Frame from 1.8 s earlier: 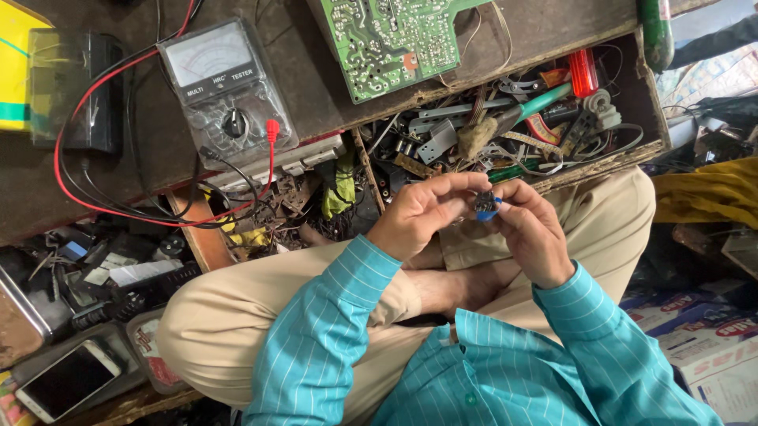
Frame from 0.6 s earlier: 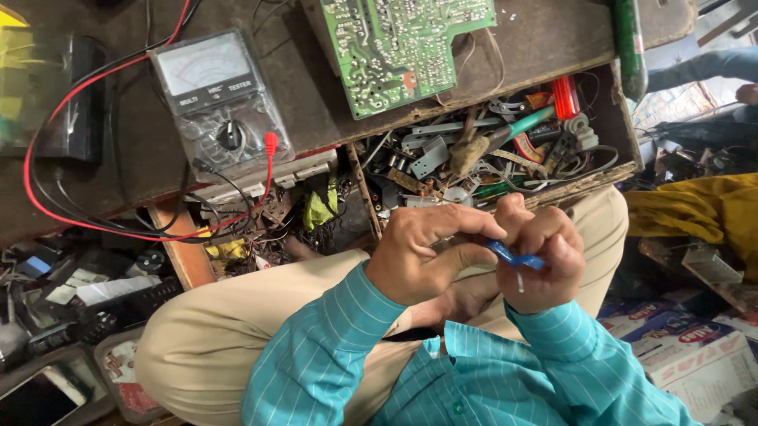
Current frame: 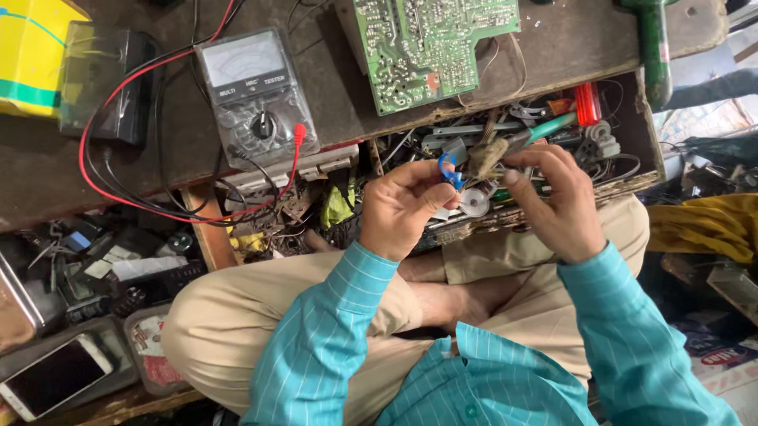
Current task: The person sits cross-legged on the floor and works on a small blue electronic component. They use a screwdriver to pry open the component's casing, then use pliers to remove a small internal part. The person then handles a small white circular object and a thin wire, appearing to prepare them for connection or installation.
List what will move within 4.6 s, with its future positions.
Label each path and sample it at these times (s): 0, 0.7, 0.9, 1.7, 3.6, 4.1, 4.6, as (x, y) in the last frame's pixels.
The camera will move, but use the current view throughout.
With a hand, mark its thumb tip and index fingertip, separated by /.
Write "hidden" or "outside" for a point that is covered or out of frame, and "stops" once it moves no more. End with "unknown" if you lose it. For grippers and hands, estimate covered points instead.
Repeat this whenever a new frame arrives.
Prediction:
small black coil component with copper windings: (458, 185) (454, 181) (450, 178) (454, 177) (422, 158) (430, 165) (417, 163)
strip of blue tape: (449, 169) (446, 176) (440, 174) (469, 177) hidden hidden hidden
paintbrush with teal handle: (523, 137) (523, 137) (523, 137) (523, 137) (523, 137) (523, 137) (512, 125)
left hand: (448, 193)/(449, 170) (450, 189)/(452, 170) (441, 184)/(447, 166) (455, 191)/(446, 170) (422, 163)/(407, 125) (429, 168)/(430, 151) (422, 170)/(418, 144)
right hand: (515, 179)/(515, 168) (484, 185)/(475, 182) (482, 185)/(472, 183) (494, 181)/(486, 176) (681, 172)/(687, 164) (623, 165)/(628, 154) (501, 155)/(490, 142)

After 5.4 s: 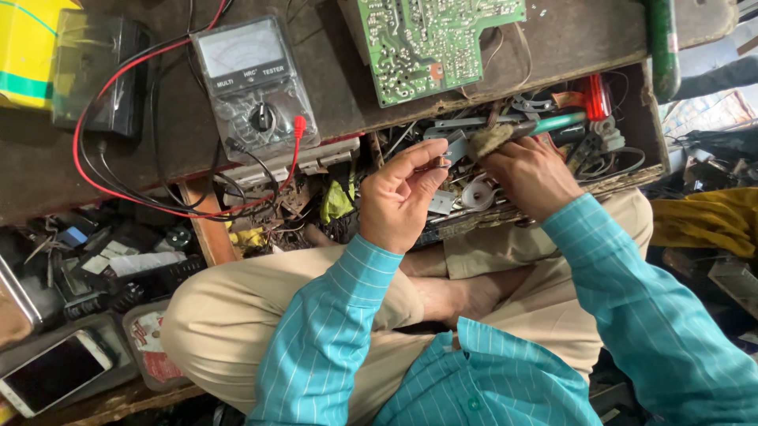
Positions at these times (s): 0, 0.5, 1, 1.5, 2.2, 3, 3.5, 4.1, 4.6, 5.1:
small thin metal screwdriver: hidden hidden (488, 186) (476, 190) (486, 191) (513, 194) (496, 185) (476, 179) (454, 172) (493, 174)
left hand: (443, 172)/(441, 145) (444, 174)/(438, 150) (437, 162)/(439, 139) (435, 158)/(433, 144) (438, 160)/(439, 143) (440, 165)/(439, 141) (450, 170)/(444, 147) (445, 166)/(440, 151) (438, 163)/(429, 150) (438, 167)/(445, 150)
right hand: (496, 175)/(484, 165) (499, 178)/(500, 166) (500, 202)/(488, 182) (483, 203)/(482, 188) (488, 204)/(489, 190) (509, 202)/(511, 180) (494, 191)/(494, 179) (479, 191)/(477, 180) (455, 182)/(457, 173) (501, 187)/(496, 175)

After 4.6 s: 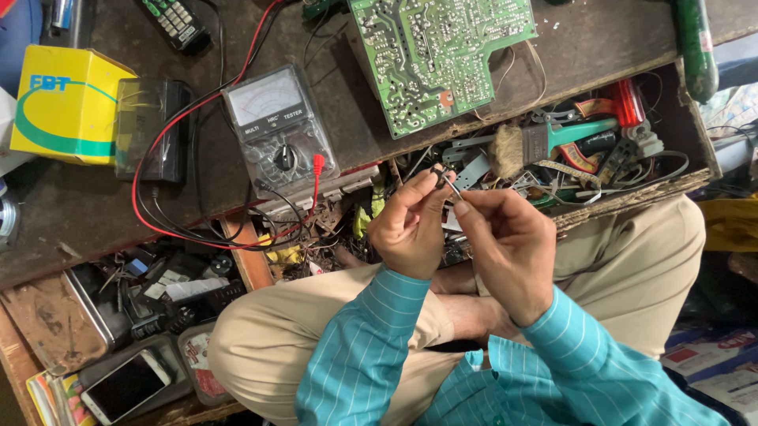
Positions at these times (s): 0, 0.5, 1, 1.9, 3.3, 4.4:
small black coil component with copper windings: (442, 176) (452, 188) (441, 186) (442, 187) (466, 213) (448, 196)
small thin metal screwdriver: (459, 198) (501, 198) (474, 215) (466, 210) (488, 213) (522, 184)
left hand: (444, 188)/(434, 177) (444, 193)/(452, 175) (426, 186)/(440, 169) (431, 191)/(444, 173) (478, 225)/(476, 196) (462, 199)/(447, 176)
right hand: (461, 207)/(463, 198) (510, 211)/(505, 199) (484, 230)/(482, 219) (472, 224)/(469, 210) (486, 230)/(484, 211) (514, 207)/(526, 181)

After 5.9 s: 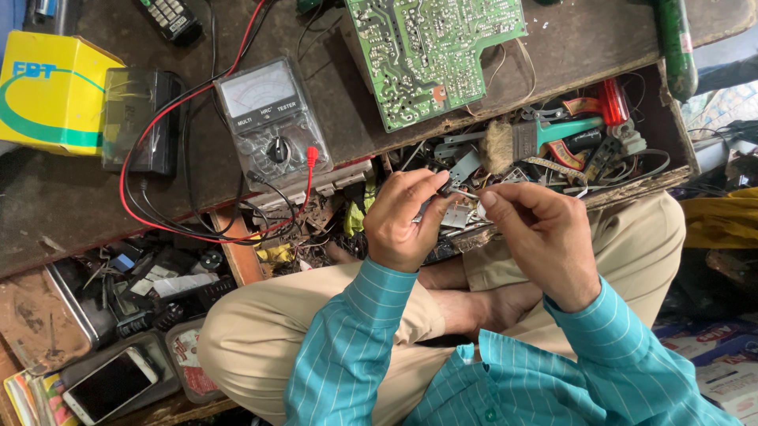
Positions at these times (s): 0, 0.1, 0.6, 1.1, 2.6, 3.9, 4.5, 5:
small black coil component with copper windings: (447, 188) (448, 188) (451, 191) (453, 192) (457, 200) (461, 200) (460, 196) (475, 172)
small thin metal screwdriver: (476, 198) (469, 204) (493, 196) (485, 195) hidden hidden hidden hidden
thin copper wire: hidden hidden hidden hidden hidden hidden (483, 190) (507, 146)
left hand: (454, 193)/(442, 172) (451, 193)/(443, 172) (463, 196)/(444, 176) (464, 199)/(447, 176) (450, 206)/(450, 184) (473, 214)/(454, 180) (456, 198)/(464, 178) (464, 180)/(469, 155)
right hand: (486, 200)/(483, 196) (484, 208)/(480, 201) (510, 200)/(511, 195) (498, 199)/(497, 193) (469, 213)/(465, 188) (488, 213)/(488, 211) (495, 184)/(497, 182) (528, 127)/(535, 130)

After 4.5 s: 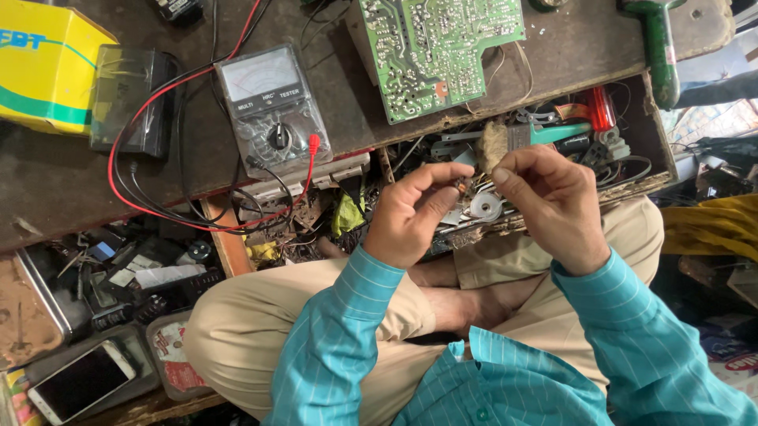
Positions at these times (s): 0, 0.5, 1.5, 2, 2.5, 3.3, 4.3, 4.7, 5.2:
small black coil component with copper windings: (462, 186) (480, 162) (453, 154) (443, 143) (433, 149) (446, 147) (460, 169) (452, 165) (445, 145)
thin copper wire: (483, 181) (510, 138) (473, 158) (455, 168) hidden hidden hidden hidden (466, 177)
left hand: (458, 188)/(466, 168) (468, 169)/(474, 145) (449, 167)/(446, 143) (441, 153)/(437, 131) (435, 162)/(434, 141) (441, 158)/(439, 144) (453, 184)/(456, 166) (447, 179)/(448, 159) (436, 159)/(436, 139)
right hand: (495, 176)/(496, 174) (531, 120)/(537, 124) (485, 172)/(462, 143) (479, 197)/(469, 182) (501, 180)/(493, 179) (504, 203)/(512, 148) (494, 173)/(489, 159) (519, 195)/(505, 184) (484, 242)/(490, 195)

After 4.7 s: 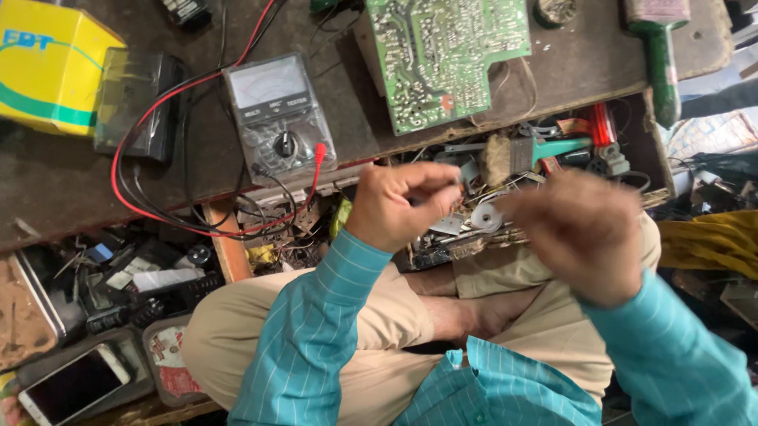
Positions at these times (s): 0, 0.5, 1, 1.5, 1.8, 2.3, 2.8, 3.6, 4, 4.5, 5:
small black coil component with copper windings: (459, 183) (453, 163) (457, 170) (463, 153) (449, 128) (437, 113) (442, 134) (457, 151) (460, 162) (445, 167) (449, 141)
thin copper wire: hidden (472, 195) (476, 168) (481, 135) (457, 165) (465, 164) (479, 129) (473, 129) (470, 129) (486, 135) (501, 140)
left hand: (453, 197)/(456, 177) (444, 176)/(445, 157) (452, 179)/(450, 157) (459, 163)/(462, 138) (446, 141)/(445, 117) (428, 121)/(425, 97) (432, 145)/(433, 124) (441, 158)/(446, 135) (440, 170)/(444, 147) (431, 178)/(434, 153) (442, 154)/(442, 130)
right hand: (524, 215)/(510, 205) (487, 260)/(494, 214) (479, 185)/(484, 177) (506, 127)/(514, 116) (485, 203)/(471, 194) (518, 224)/(509, 220) (519, 136)/(544, 61) (464, 129)/(461, 120) (472, 108)/(464, 100) (492, 108)/(491, 113) (707, 199)/(700, 195)

